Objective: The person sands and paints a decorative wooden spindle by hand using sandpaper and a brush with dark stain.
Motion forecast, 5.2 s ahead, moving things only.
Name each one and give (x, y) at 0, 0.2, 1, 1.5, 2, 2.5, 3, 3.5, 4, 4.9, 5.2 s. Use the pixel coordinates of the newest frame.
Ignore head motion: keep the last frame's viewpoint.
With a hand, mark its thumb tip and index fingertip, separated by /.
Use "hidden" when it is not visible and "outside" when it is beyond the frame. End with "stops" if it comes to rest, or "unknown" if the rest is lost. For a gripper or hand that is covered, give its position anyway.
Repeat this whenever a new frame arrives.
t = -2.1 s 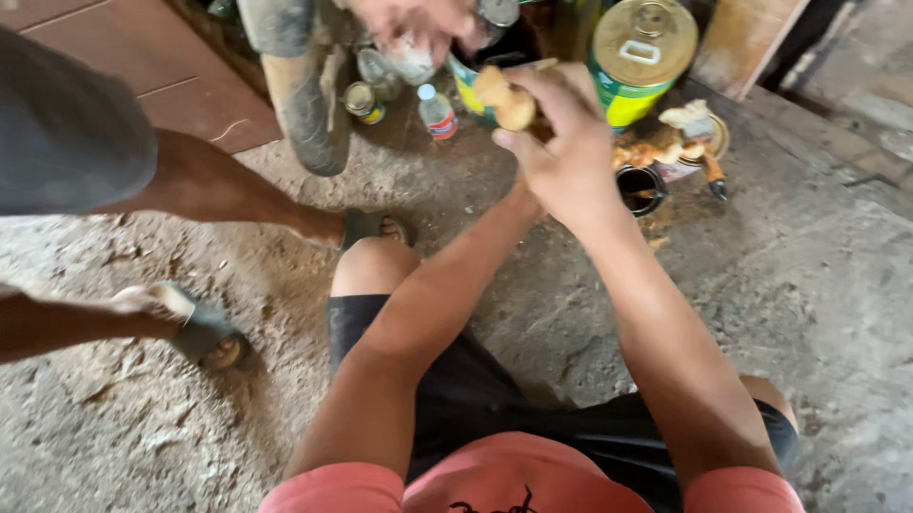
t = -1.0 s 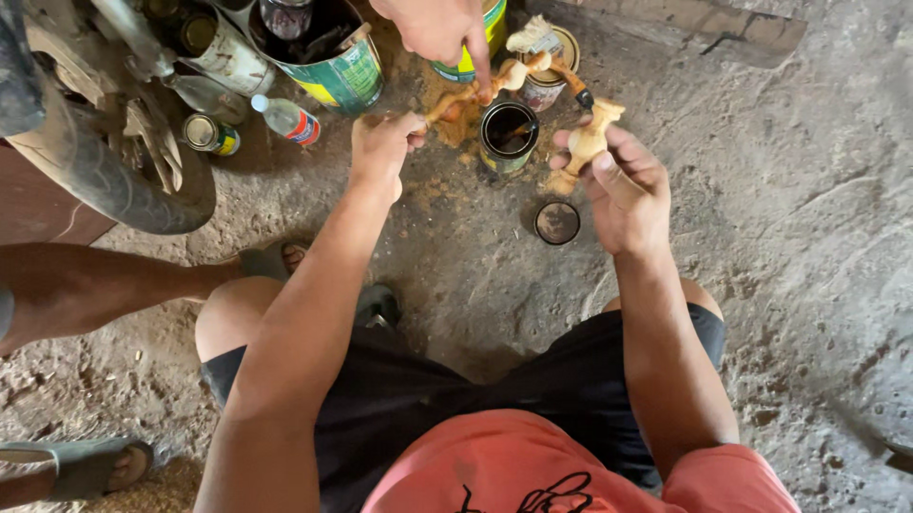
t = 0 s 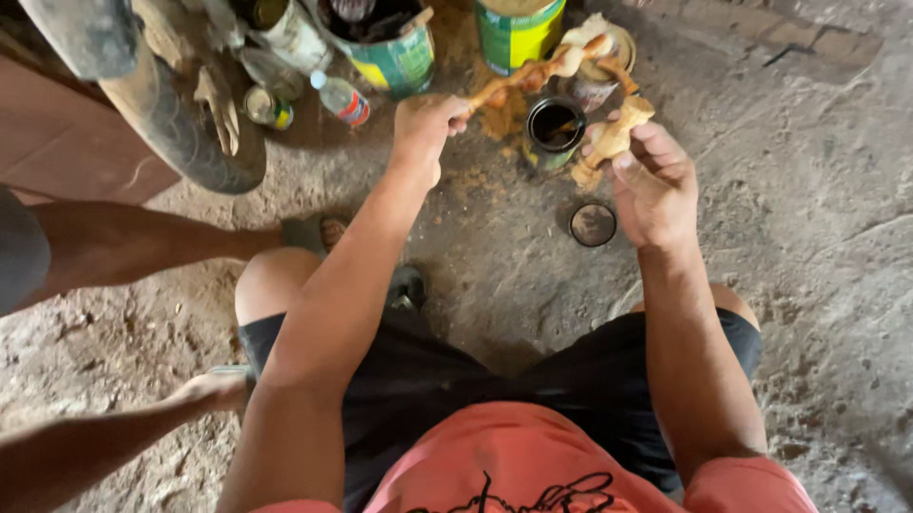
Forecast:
long turned wooden spindle: (511, 86) (511, 82) (513, 67) (516, 63) (517, 63) (513, 66) (512, 61) (509, 57) (517, 81) (487, 45) (495, 73)
short turned wooden finial: (611, 141) (614, 138) (608, 137) (616, 125) (592, 123) (584, 127) (574, 128) (591, 124) (652, 196) (640, 219) (640, 219)
narrow paintbrush with orange and black handle: (565, 127) (565, 127) (565, 127) (565, 127) (565, 127) (565, 127) (565, 127) (565, 127) (565, 127) (542, 150) (585, 166)
left hand: (460, 102)/(461, 111) (461, 101)/(464, 110) (458, 86)/(464, 97) (461, 78)/(465, 93) (454, 86)/(458, 96) (450, 90)/(458, 98) (449, 85)/(458, 92) (448, 82)/(458, 88) (472, 78)/(469, 91) (455, 46)/(454, 60) (465, 62)/(461, 71)
right hand: (619, 157)/(618, 121) (622, 155)/(625, 121) (622, 146)/(613, 118) (627, 136)/(616, 114) (604, 137)/(597, 108) (596, 140)/(590, 113) (588, 139)/(578, 112) (609, 136)/(603, 111) (658, 193)/(669, 199) (529, 143)/(538, 134) (597, 158)/(600, 156)

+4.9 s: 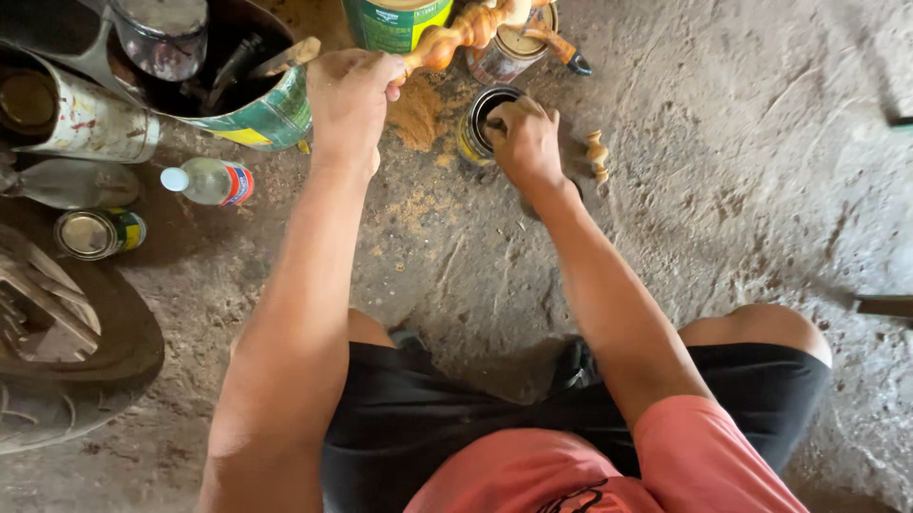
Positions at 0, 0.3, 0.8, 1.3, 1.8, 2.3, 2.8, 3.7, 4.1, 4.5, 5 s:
long turned wooden spindle: (439, 46) (450, 73) (452, 97) (448, 100) (472, 80) (474, 82) (470, 82) (466, 64) (456, 80) (453, 78) (448, 55)
narrow paintbrush with orange and black handle: (496, 125) (558, 129) (582, 133) (588, 115) (729, 88) (709, 96) (717, 85) (702, 78) (663, 92) (638, 98) (651, 101)
left hand: (398, 62)/(400, 78) (406, 73)/(400, 85) (414, 86)/(404, 104) (403, 105)/(399, 120) (415, 89)/(410, 103) (420, 82)/(411, 95) (412, 83)/(404, 95) (407, 77)/(401, 66) (405, 82)/(402, 62) (399, 79)/(394, 64) (380, 65)/(380, 58)
right hand: (492, 128)/(498, 113) (587, 118)/(588, 115) (609, 140)/(612, 130) (606, 126)/(615, 114) (743, 98)/(722, 107) (725, 90)/(714, 93) (720, 87)/(713, 92) (706, 78)/(704, 77) (660, 90)/(661, 87) (633, 99)/(636, 98) (643, 104)/(649, 100)

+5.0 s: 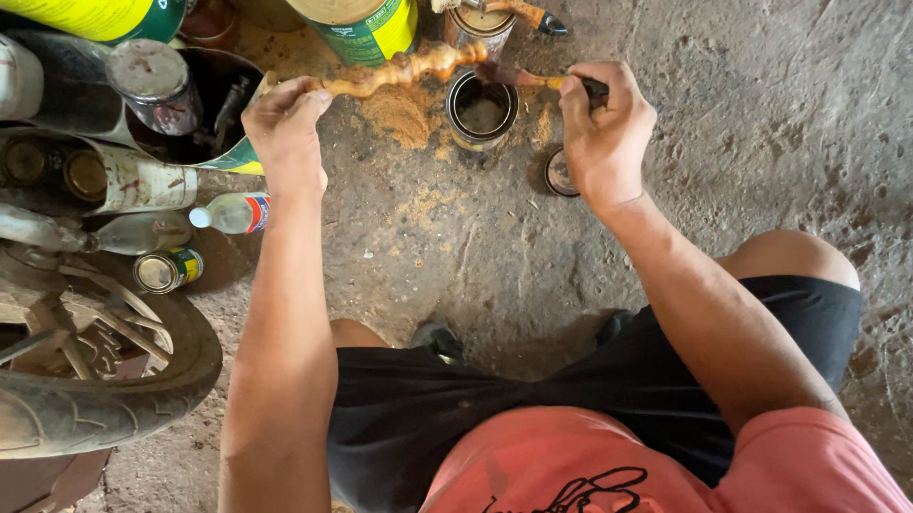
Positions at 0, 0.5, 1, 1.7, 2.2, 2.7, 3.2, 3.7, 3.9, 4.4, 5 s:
long turned wooden spindle: (385, 74) (374, 76) outside (165, 43) (129, 211) (115, 177) (132, 157) (101, 170) (103, 167) (122, 162) (124, 161)
narrow paintbrush with orange and black handle: (542, 81) (533, 98) (499, 118) (490, 118) (479, 125) (476, 123) (476, 120) (473, 116) (472, 115) (492, 110) (499, 110)
left hand: (324, 97)/(323, 91) (320, 96)/(322, 100) (221, 35)/(231, 33) (148, 60)/(172, 72) (135, 246)/(149, 249) (117, 198)/(130, 188) (117, 159)/(135, 162) (112, 176)/(143, 182) (118, 179)/(144, 189) (118, 176)/(156, 187) (117, 168)/(136, 171)
right hand: (575, 81)/(581, 76) (555, 101)/(561, 92) (518, 131)/(516, 115) (514, 127)/(507, 110) (505, 129)/(501, 115) (503, 126)/(498, 114) (504, 126)/(501, 112) (503, 120)/(497, 107) (503, 120)/(497, 105) (524, 106)/(522, 99) (533, 106)/(533, 99)

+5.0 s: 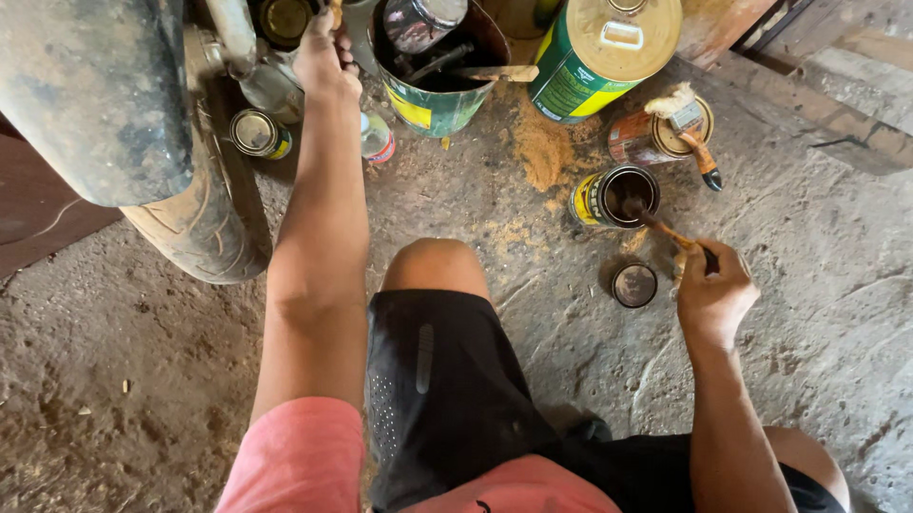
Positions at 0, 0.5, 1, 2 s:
long turned wooden spindle: (335, 10) (476, 47) (662, 148) (350, 17)
narrow paintbrush with orange and black handle: (668, 231) (773, 230) (802, 229) (734, 230)
left hand: (324, 10)/(336, 25) (416, 97)/(411, 124) (596, 158)/(596, 155) (324, 69)/(334, 75)
right hand: (699, 250)/(700, 245) (810, 271)/(808, 261) (834, 272)/(850, 267) (771, 257)/(774, 248)

